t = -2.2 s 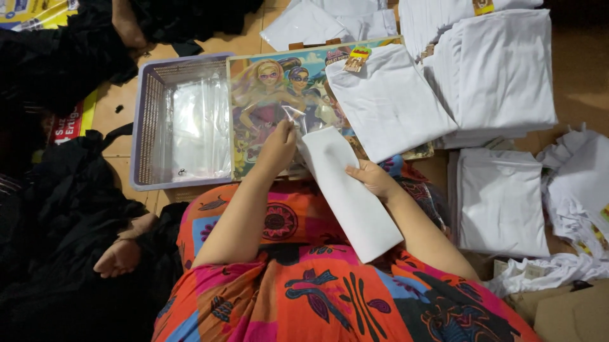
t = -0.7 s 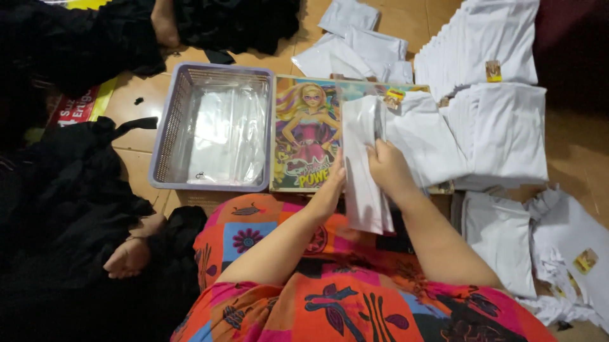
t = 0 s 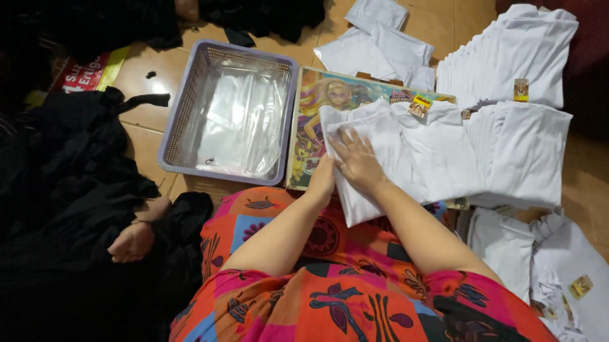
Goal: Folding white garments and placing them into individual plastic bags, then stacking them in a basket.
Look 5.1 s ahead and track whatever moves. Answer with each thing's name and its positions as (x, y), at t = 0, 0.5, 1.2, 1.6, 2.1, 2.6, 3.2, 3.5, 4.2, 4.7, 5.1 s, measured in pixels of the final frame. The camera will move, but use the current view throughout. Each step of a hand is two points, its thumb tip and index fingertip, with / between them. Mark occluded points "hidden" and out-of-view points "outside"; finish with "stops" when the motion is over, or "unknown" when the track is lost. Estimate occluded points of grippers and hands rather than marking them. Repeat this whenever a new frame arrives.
folded white garment: (366, 160) (369, 171) (355, 162) (353, 168) (353, 168) (356, 172) (360, 156) (352, 145) (351, 130) stops
clear plastic bag: (364, 158) (367, 168) (356, 158) (354, 167) (353, 167) (356, 172) (359, 159) (351, 148) (350, 140) (355, 138) (354, 137)
left hand: (332, 151)/(329, 146) (328, 151)/(325, 148) (317, 189)/(307, 188) (312, 190)/(303, 192) (307, 201)/(304, 201) (306, 202)/(309, 204) (318, 192)/(316, 193) (311, 185)/(311, 186) (312, 180)/(323, 170) (320, 189)/(331, 171) (322, 188)/(329, 168)
right hand: (336, 160)/(330, 138) (350, 200)/(354, 174) (402, 191)/(396, 190) (385, 204)/(386, 208) (393, 207)/(385, 207) (393, 215)/(387, 215) (394, 201)/(389, 201) (390, 197)/(385, 200) (388, 176)/(393, 176) (356, 200)/(355, 191) (354, 199)/(357, 195)

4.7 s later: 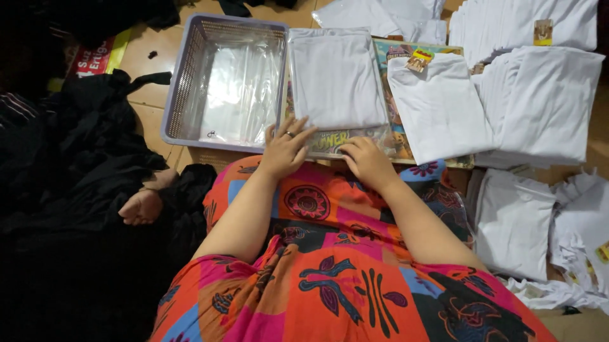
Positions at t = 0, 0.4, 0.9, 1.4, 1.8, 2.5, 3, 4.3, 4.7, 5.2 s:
folded white garment: (337, 81) (336, 81) (343, 87) (348, 90) (347, 91) (352, 92) (351, 92) (353, 100) (347, 100) (346, 103)
clear plastic bag: (338, 91) (338, 91) (343, 94) (347, 97) (347, 98) (351, 101) (350, 101) (352, 102) (347, 100) (346, 103)
left hand: (306, 149)/(316, 129) (308, 147)/(315, 127) (313, 147)/(312, 123) (301, 166)/(318, 131) (309, 155)/(309, 150) (303, 156)/(300, 156) (302, 152)/(304, 145) (302, 138)/(299, 140) (298, 132)/(294, 134) (299, 133)/(298, 116)
right hand: (344, 157)/(343, 148) (343, 156)/(346, 153) (342, 160)/(347, 157) (442, 219)/(438, 221) (496, 216)/(515, 209) (388, 162)/(387, 145) (391, 158)/(389, 155) (399, 147)/(396, 153) (394, 142)/(390, 149) (391, 143)/(395, 141)

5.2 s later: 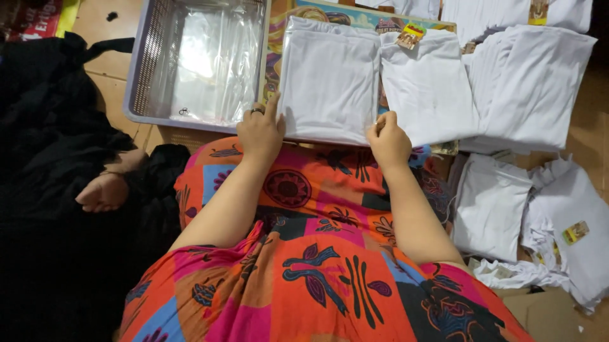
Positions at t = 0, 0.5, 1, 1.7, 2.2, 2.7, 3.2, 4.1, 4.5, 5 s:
folded white garment: (330, 83) (324, 86) (334, 90) (321, 100) (322, 106) outside outside stops
clear plastic bag: (330, 83) (324, 86) (334, 90) (321, 100) (322, 106) outside outside stops
left hand: (279, 115)/(278, 96) (317, 149)/(305, 110) (312, 141)/(288, 104) (237, 102)/(265, 95) (244, 102)/(263, 97) (241, 103)/(277, 98) (246, 100)/(279, 99) (262, 108)/(281, 105) (264, 112)/(281, 108) (227, 102)/(228, 86)
right hand: (376, 128)/(381, 125) (324, 145)/(343, 114) (362, 132)/(380, 113) (311, 139)/(317, 105) (330, 186)/(313, 136) outside (381, 121)/(379, 113) (418, 195)/(430, 184) (444, 193)/(449, 194) (470, 189)/(479, 171)

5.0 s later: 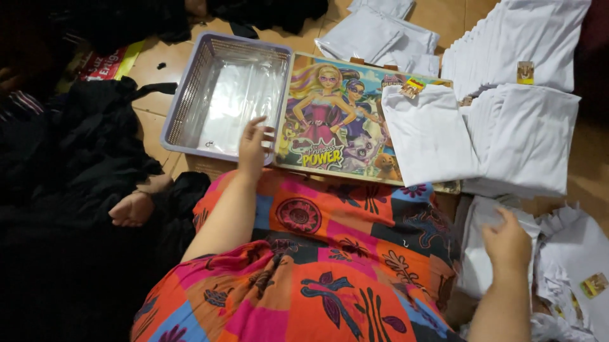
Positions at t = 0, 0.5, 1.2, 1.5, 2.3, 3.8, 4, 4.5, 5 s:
clear plastic bag: hidden hidden (242, 100) (241, 96) (244, 89) (372, 142) (365, 147) (355, 144) (345, 138)
clear plastic bag: hidden hidden hidden hidden hidden hidden hidden (397, 151) (415, 130)
left hand: (264, 131)/(267, 118) (257, 140)/(237, 125) (240, 131)/(240, 128) (237, 131)/(237, 130) (221, 100)/(226, 98) (351, 167)/(364, 160) (326, 158)/(348, 145) (329, 172)/(335, 158) (337, 183)/(345, 151)
right hand: (483, 228)/(491, 212) (394, 189)/(370, 181) (396, 181)/(369, 176) (392, 180)/(368, 174) (395, 184)/(369, 179) (408, 178)/(410, 187) (406, 180)/(407, 186) (423, 184)/(421, 174) (398, 160)/(396, 153)

